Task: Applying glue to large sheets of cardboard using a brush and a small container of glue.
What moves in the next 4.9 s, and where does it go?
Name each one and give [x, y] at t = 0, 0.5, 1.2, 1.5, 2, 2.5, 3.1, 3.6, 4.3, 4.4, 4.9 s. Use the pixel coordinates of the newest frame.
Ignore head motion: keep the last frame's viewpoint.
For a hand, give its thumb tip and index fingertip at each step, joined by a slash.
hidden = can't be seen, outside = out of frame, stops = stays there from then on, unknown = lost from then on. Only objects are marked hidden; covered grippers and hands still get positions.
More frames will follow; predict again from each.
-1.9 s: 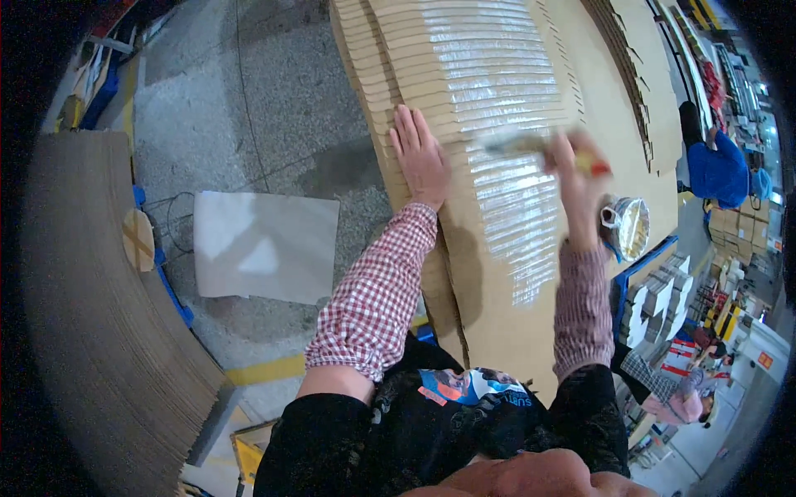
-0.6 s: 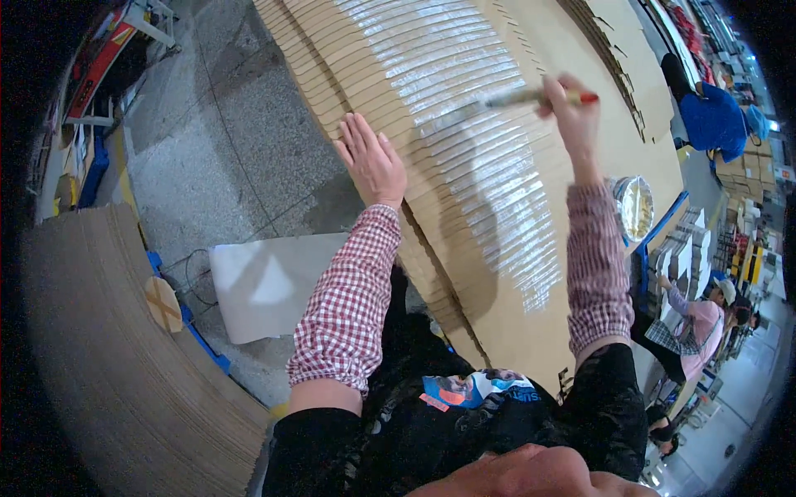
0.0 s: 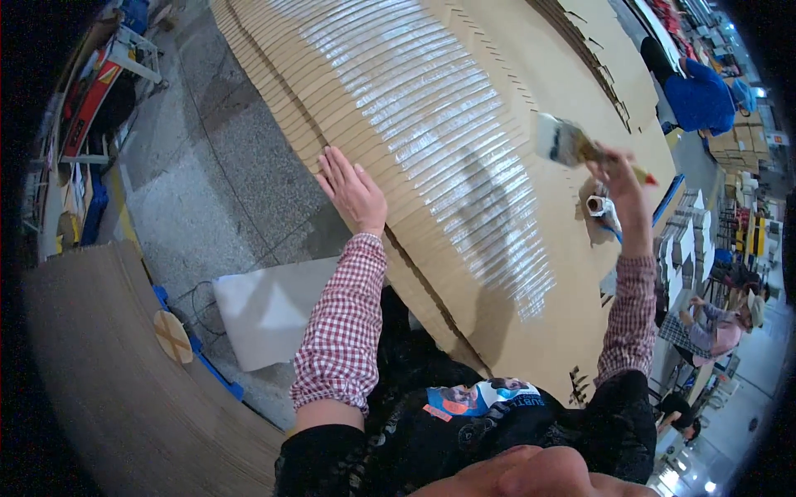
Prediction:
wooden glue brush with red tip: [590, 152] [536, 138] [542, 127] [570, 205] [579, 236] [513, 161] [527, 175] [541, 122] [483, 136] [471, 97] [530, 224]
left hand: [358, 164]/[333, 146] [355, 168]/[328, 151] [353, 166]/[327, 148] [350, 166]/[325, 148] [350, 163]/[325, 147] [354, 167]/[327, 150] [370, 168]/[341, 150] [369, 171]/[339, 152] [366, 168]/[337, 150] [371, 164]/[342, 147] [411, 239]/[379, 222]
right hand: [619, 158]/[606, 151] [543, 116]/[541, 128] [558, 118]/[553, 129] [579, 187]/[574, 195] [589, 214]/[585, 224] [505, 137]/[515, 145] [527, 147]/[532, 157] [549, 98]/[550, 113] [476, 103]/[487, 119] [465, 79]/[472, 94] [538, 215]/[543, 223]

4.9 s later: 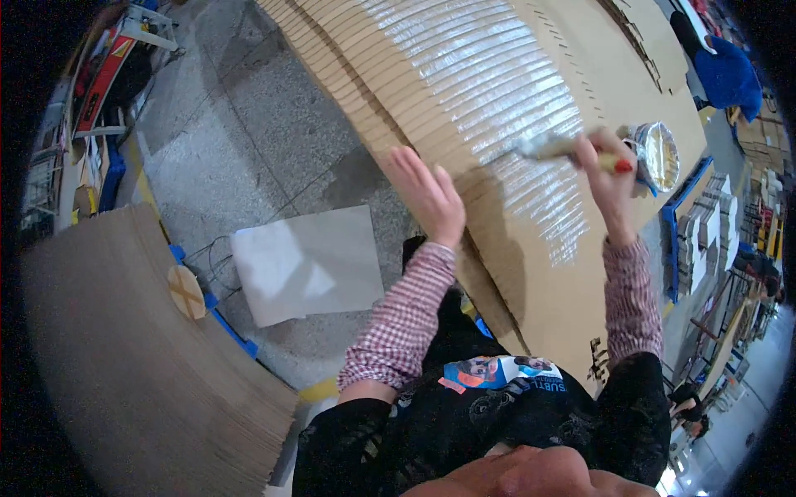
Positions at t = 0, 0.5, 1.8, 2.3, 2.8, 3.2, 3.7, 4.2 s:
wooden glue brush with red tip: [567, 150] [523, 133] [492, 98] [524, 155] [676, 189] [676, 155] stops
left hand: [438, 166]/[403, 147] [459, 173]/[429, 151] [460, 180]/[432, 157] [460, 175]/[428, 153] [447, 172]/[412, 151] [436, 171]/[403, 152] unknown
right hand: [576, 141]/[581, 151] [520, 128]/[530, 136] [480, 77]/[495, 85] [523, 151]/[532, 157] [688, 195]/[688, 192] [683, 146]/[684, 147] [675, 140]/[677, 143] [680, 146]/[681, 145]

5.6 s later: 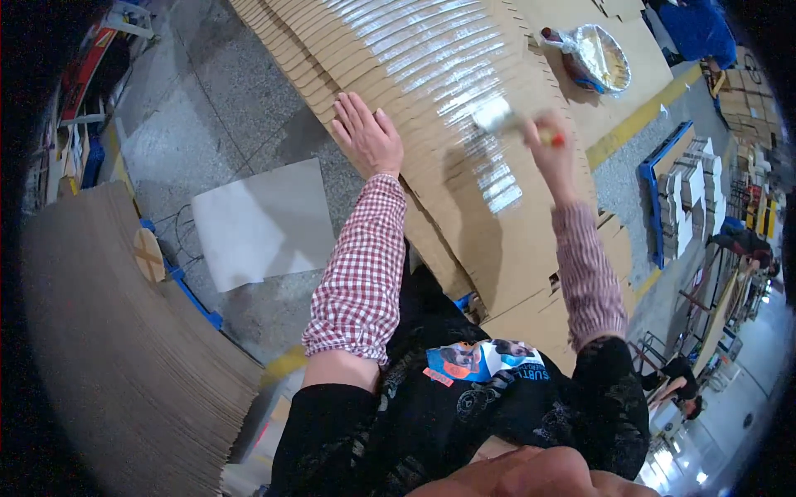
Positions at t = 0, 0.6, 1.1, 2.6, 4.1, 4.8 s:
wooden glue brush with red tip: [517, 124] [467, 102] [446, 82] [517, 202] [541, 90] [529, 61]
right hand: [522, 119]/[529, 126] [466, 100]/[479, 105] [444, 78]/[458, 83] [513, 179]/[522, 185] [548, 74]/[552, 87] [545, 47]/[543, 57]

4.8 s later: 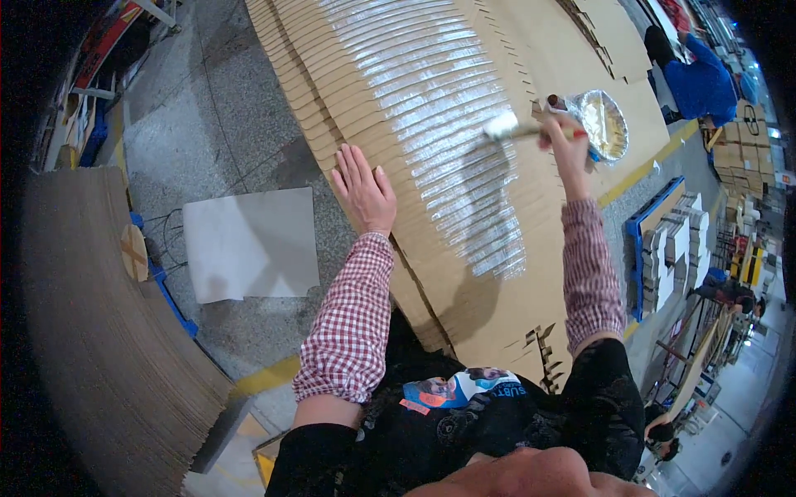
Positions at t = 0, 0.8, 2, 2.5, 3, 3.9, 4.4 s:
wooden glue brush with red tip: [532, 129] [515, 70] [552, 139] [554, 166] [515, 91] [520, 32] [509, 18]
right hand: [549, 117]/[546, 126] [525, 57]/[518, 65] [564, 136]/[553, 140] [571, 164]/[561, 168] [525, 79]/[517, 87] [533, 24]/[528, 32] [522, 5]/[516, 14]

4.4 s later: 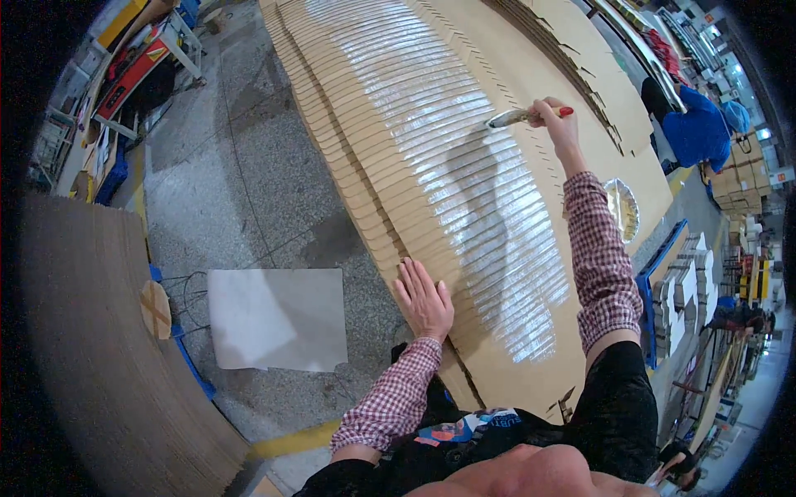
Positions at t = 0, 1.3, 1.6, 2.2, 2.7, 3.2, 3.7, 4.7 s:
wooden glue brush with red tip: [527, 116] [490, 138] [514, 133] [513, 100] [493, 155] [566, 213] [570, 280] [489, 265]
right hand: [538, 101]/[533, 111] [490, 115]/[494, 130] [518, 107]/[518, 121] [523, 80]/[520, 94] [494, 131]/[500, 147] [570, 206]/[569, 210] [575, 277]/[574, 280] [485, 261]/[490, 261]

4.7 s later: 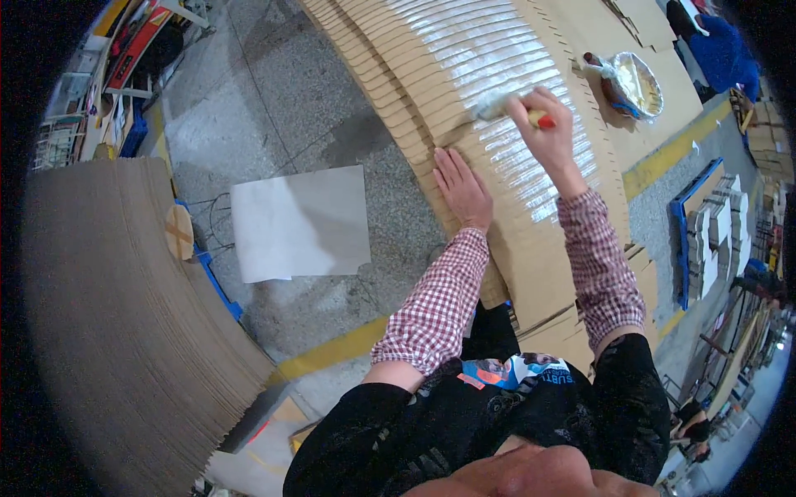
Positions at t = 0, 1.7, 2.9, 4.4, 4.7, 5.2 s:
wooden glue brush with red tip: [515, 111] [556, 43] [548, 32] [661, 99] [636, 162] [562, 258]
left hand: [476, 171]/[449, 149] [450, 174]/[426, 154] [441, 179]/[417, 160] [439, 179]/[415, 162] [447, 173]/[421, 155] [478, 269]/[453, 269]
right hand: [509, 104]/[516, 107] [565, 34]/[559, 43] [545, 13]/[544, 25] [673, 90]/[670, 91] [660, 163]/[653, 160] [566, 254]/[571, 255]

